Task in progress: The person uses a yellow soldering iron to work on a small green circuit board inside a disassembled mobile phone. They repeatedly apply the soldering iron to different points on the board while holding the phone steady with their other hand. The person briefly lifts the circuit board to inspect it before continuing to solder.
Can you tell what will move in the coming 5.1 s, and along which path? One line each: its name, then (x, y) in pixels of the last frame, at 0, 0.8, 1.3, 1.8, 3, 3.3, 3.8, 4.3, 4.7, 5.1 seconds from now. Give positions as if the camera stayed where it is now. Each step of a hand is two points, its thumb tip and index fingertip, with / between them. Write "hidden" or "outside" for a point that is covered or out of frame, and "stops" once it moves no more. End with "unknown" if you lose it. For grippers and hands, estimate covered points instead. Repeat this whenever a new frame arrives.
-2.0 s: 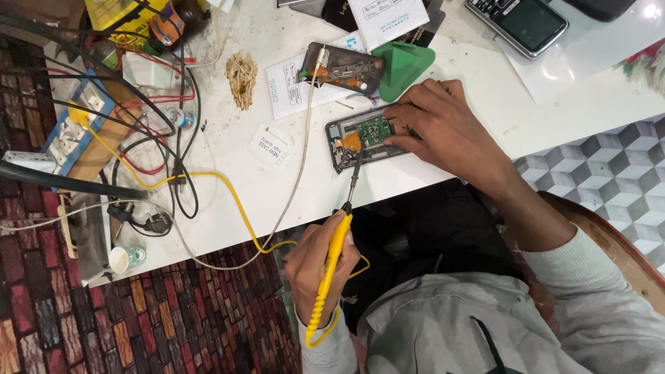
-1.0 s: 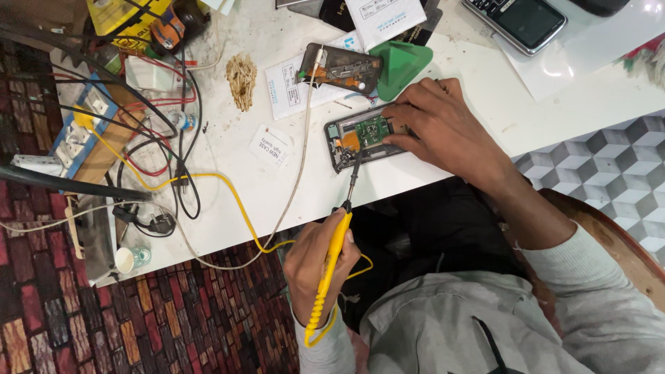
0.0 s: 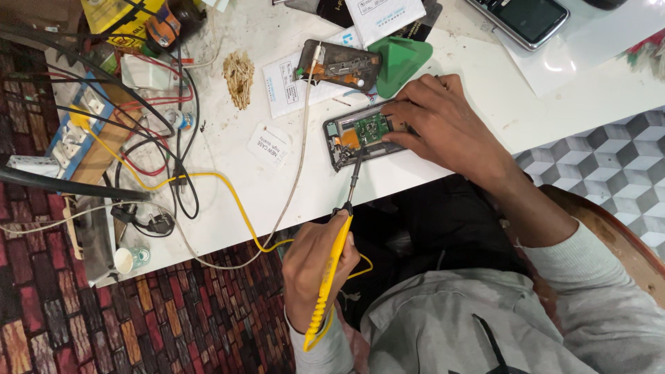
yellow soldering iron: (340, 238) (339, 237) (340, 236) (338, 240) (329, 238) (320, 230) (342, 248) (345, 239) stops
left hand: (345, 232)/(341, 209) (344, 232)/(338, 209) (345, 229)/(340, 207) (342, 233)/(338, 211) (335, 234)/(326, 213) (326, 228)/(315, 210) (348, 250)/(332, 238) (352, 239)/(335, 226) (350, 233)/(333, 222) (349, 233)/(332, 222)
right hand: (387, 145)/(386, 113) (387, 146)/(386, 115) (387, 146)/(386, 115) (388, 146)/(386, 115) (390, 145)/(388, 112) (388, 146)/(384, 116) (380, 147)/(383, 115) (378, 153)/(382, 123) stops

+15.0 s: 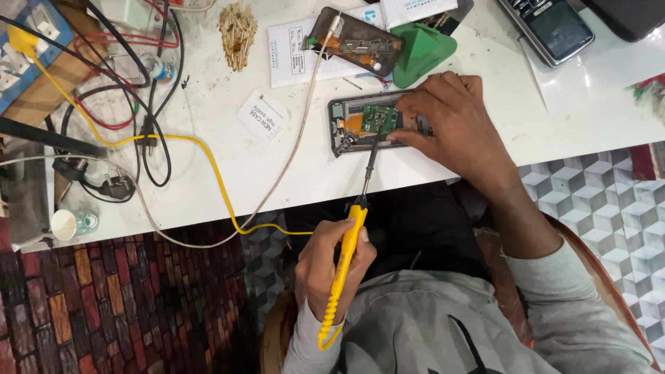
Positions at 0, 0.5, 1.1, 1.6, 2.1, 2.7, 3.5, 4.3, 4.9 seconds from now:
yellow soldering iron: (354, 223) (350, 228) (319, 232) (313, 235) (344, 239) (351, 241) (345, 248) (347, 237) (347, 237)
left hand: (363, 228)/(347, 219) (357, 232)/(343, 223) (328, 240)/(312, 230) (321, 244)/(306, 233) (352, 245)/(339, 234) (358, 256)/(346, 240) (354, 268)/(342, 251) (358, 259)/(346, 237) (357, 260)/(346, 238)
right hand: (393, 143)/(403, 111) (392, 142)/(402, 110) (391, 144)/(400, 107) (400, 139)/(396, 102) (398, 142)/(398, 107) (391, 150)/(394, 113) (389, 150)/(391, 114) stops

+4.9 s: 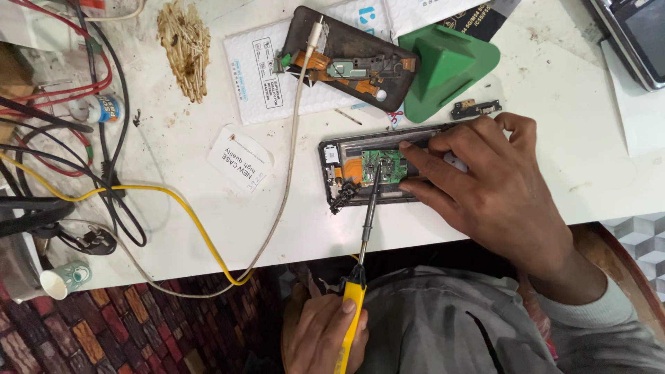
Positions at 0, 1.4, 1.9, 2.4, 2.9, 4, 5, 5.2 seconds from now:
yellow soldering iron: (354, 290) (358, 290) (358, 285) (336, 303) (260, 294) (239, 204) (233, 211) (271, 256)
small green circuit board: (383, 166) (387, 166) (387, 164) (386, 163) (385, 163) (410, 176) stops
left hand: (365, 313)/(350, 297) (368, 307)/(354, 296) (368, 301)/(355, 292) (338, 317)/(328, 312) (265, 314)/(247, 300) (250, 198)/(224, 187) (242, 210)/(219, 200) (275, 255)/(257, 243)
right hand: (406, 196)/(407, 154) (410, 194)/(412, 153) (410, 192)/(412, 151) (409, 191)/(411, 150) (409, 190)/(410, 150) (436, 201)/(437, 164) stops

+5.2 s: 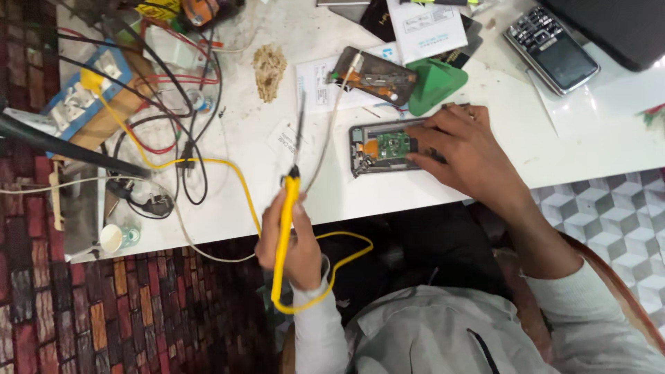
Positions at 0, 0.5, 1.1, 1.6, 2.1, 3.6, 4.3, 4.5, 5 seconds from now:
yellow soldering iron: (290, 199) (316, 237) (320, 237) (318, 239) (307, 242) (352, 232) (355, 232) (357, 229) (357, 226)
small green circuit board: (394, 145) (389, 143) (389, 141) (394, 137) (433, 116) (400, 137) (395, 137) stops
left hand: (293, 200)/(281, 187) (319, 241)/(309, 226) (322, 242)/(313, 228) (321, 245)/(310, 230) (309, 251)/(299, 236) (355, 238)/(348, 222) (359, 239)/(350, 224) (360, 237)/(351, 222) (361, 234)/(352, 219)
right hand: (413, 163)/(410, 134) (408, 163)/(406, 130) (406, 165)/(407, 130) (409, 153)/(409, 125) (453, 120)/(431, 119) (413, 158)/(417, 126) (407, 156)/(411, 127) stops

